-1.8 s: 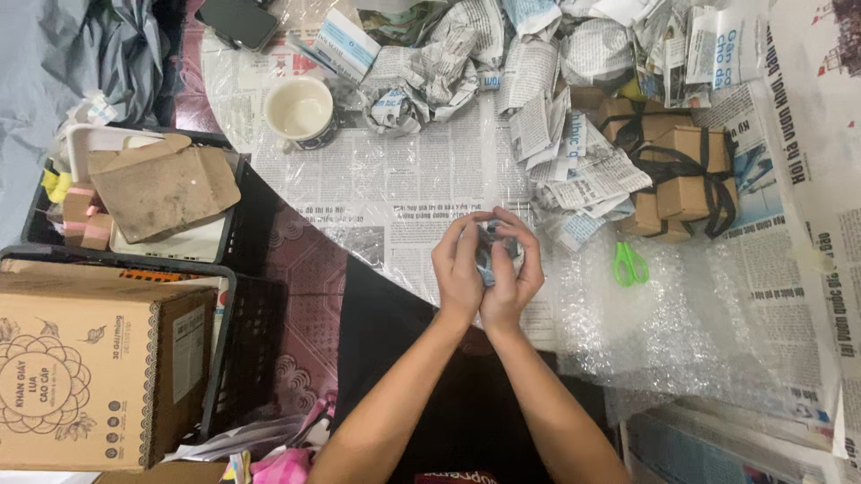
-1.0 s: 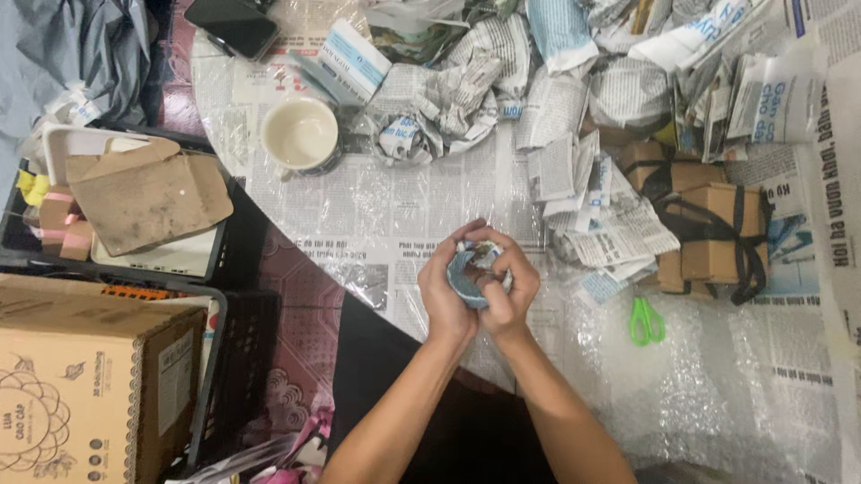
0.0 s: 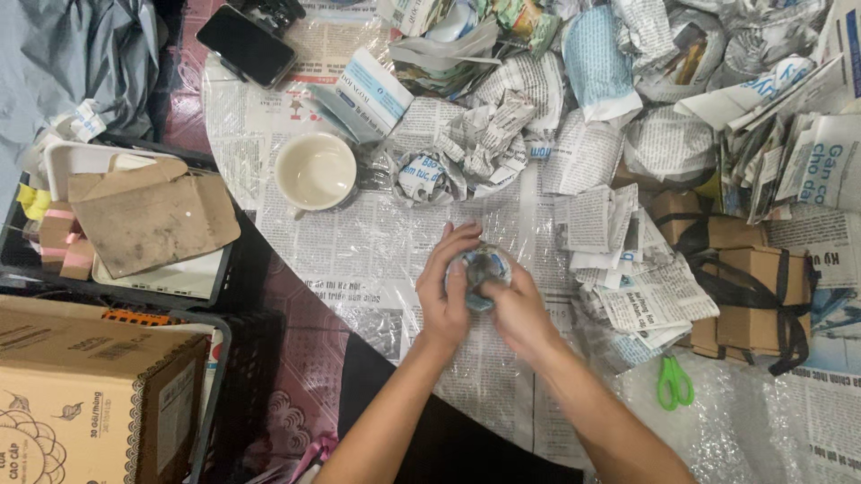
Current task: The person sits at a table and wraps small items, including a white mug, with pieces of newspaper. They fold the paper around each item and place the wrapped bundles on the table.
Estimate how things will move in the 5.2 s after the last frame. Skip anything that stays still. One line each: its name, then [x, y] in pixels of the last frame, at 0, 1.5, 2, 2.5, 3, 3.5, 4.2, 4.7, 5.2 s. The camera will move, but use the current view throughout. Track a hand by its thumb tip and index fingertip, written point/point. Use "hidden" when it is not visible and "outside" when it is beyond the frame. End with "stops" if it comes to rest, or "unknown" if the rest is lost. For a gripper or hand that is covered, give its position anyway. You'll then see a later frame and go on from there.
newspaper sheet with green printed section: [444, 62] [444, 62] [444, 62] [444, 62] [441, 119] [503, 239] [497, 334] [508, 330] [507, 337]
left hand: [461, 257]/[477, 235] [462, 239]/[462, 232] [464, 240]/[464, 235] [462, 241]/[462, 236] [451, 234]/[457, 230] [451, 246]/[452, 227] [476, 349]/[483, 318] [487, 353]/[480, 347] [486, 358]/[483, 352]
right hand: [483, 283]/[478, 245] outside [539, 4]/outside unknown

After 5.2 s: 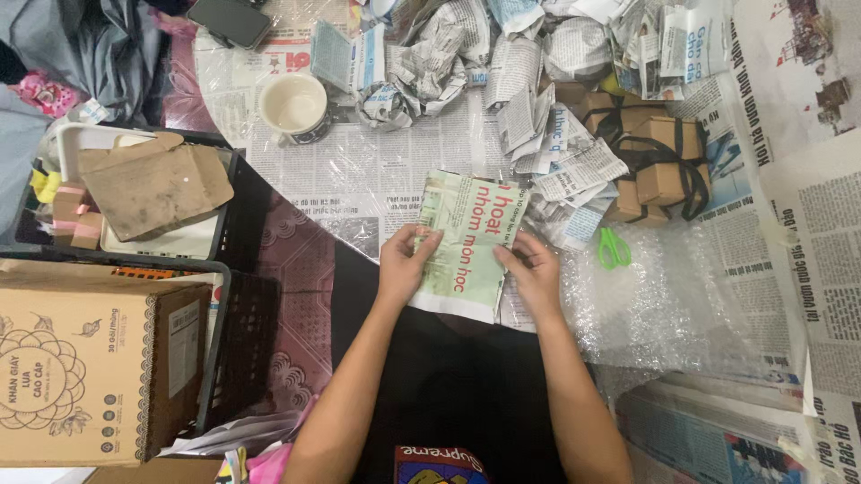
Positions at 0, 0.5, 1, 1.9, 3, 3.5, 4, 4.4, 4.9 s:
white mug: [295, 106] [295, 106] [310, 142] [328, 159] [328, 159] [328, 159] [355, 176] [444, 238] [465, 241]
newspaper sheet with green printed section: [464, 246] [474, 244] [458, 247] [445, 282] [485, 171] [485, 174] [470, 167] [478, 173] [478, 173]
left hand: [438, 236]/[436, 235] [323, 157]/[279, 115] [333, 172]/[313, 167] [399, 282]/[410, 274] [398, 216]/[391, 217] [356, 197]/[323, 168] [369, 222]/[358, 209] [429, 278]/[425, 261] [445, 279]/[441, 237]
right hand: [497, 252]/[501, 234] [502, 249]/[510, 229] [491, 247]/[501, 239] [426, 308]/[425, 282] [445, 201]/[448, 161] [440, 214]/[436, 170] [424, 276]/[407, 217] [471, 268]/[492, 210] [456, 281]/[490, 211]

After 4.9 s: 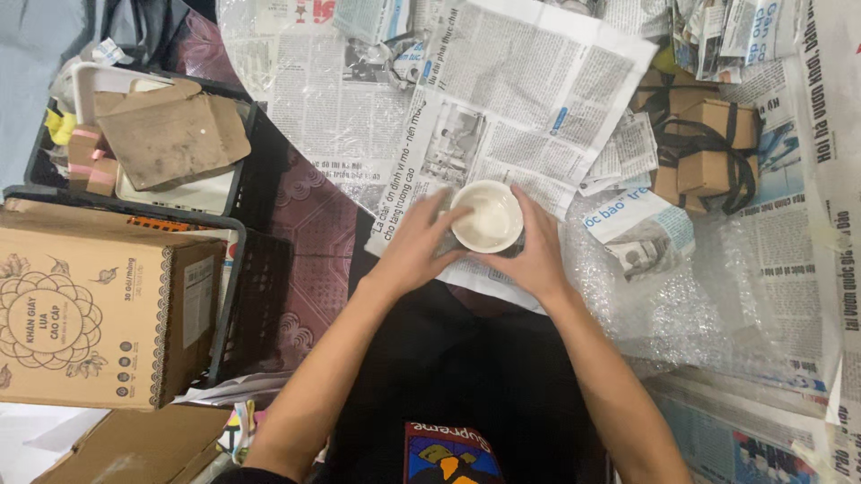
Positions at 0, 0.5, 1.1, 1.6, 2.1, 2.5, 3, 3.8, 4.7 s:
newspaper sheet with green printed section: [509, 145] [506, 144] [501, 137] [513, 138] [515, 142] [509, 139] [485, 133] [489, 130] [465, 129]
left hand: [462, 254]/[462, 210] [399, 247]/[398, 247] [434, 226]/[436, 231] [468, 271]/[474, 236] [480, 262]/[478, 241] [484, 257]/[481, 236] [487, 256]/[511, 219] [485, 263]/[498, 245] [457, 217]/[402, 203]
right hand: [473, 257]/[515, 186] [460, 251]/[514, 181] [473, 289]/[512, 220] [512, 299]/[512, 290] [499, 244]/[502, 232] [488, 230]/[496, 204] [504, 230]/[516, 231] [524, 212]/[521, 201] [509, 221]/[511, 193]

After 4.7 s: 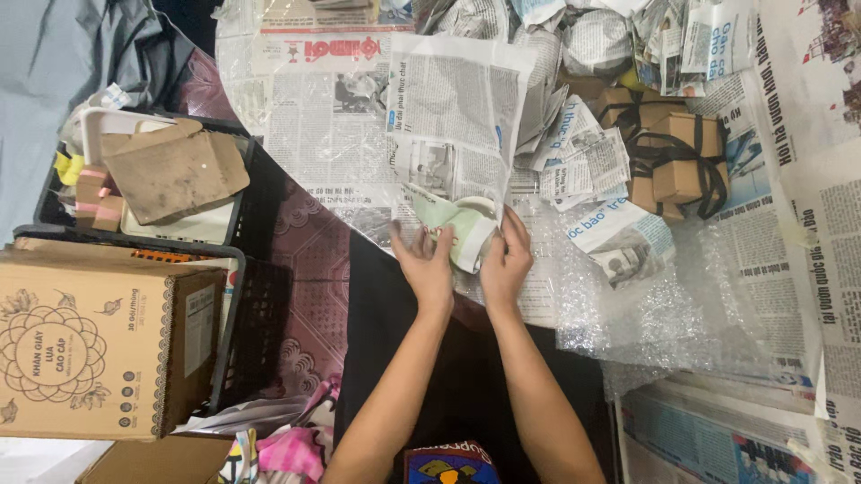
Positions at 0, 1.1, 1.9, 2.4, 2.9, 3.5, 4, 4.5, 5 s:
white mug: [471, 230] [478, 233] [480, 229] [473, 227] [474, 228] [483, 239] [483, 235] [482, 230] [484, 217]
newspaper sheet with green printed section: [455, 151] [490, 154] [453, 156] [434, 151] [477, 155] [442, 216] [455, 234] [482, 241] [507, 187]
left hand: [449, 233]/[397, 222] [448, 231]/[445, 229] [455, 206]/[433, 185] [454, 223]/[451, 188] [453, 228]/[452, 190] [464, 233]/[455, 199] [454, 276]/[463, 246] [473, 258]/[467, 223] [489, 252]/[467, 170]
right hand: [499, 235]/[500, 210] [496, 232]/[510, 216] [467, 263]/[484, 249] [466, 267]/[482, 262] [469, 259]/[507, 214] [470, 268]/[482, 214] [475, 266]/[491, 204] [474, 256]/[498, 205] [527, 215]/[528, 195]

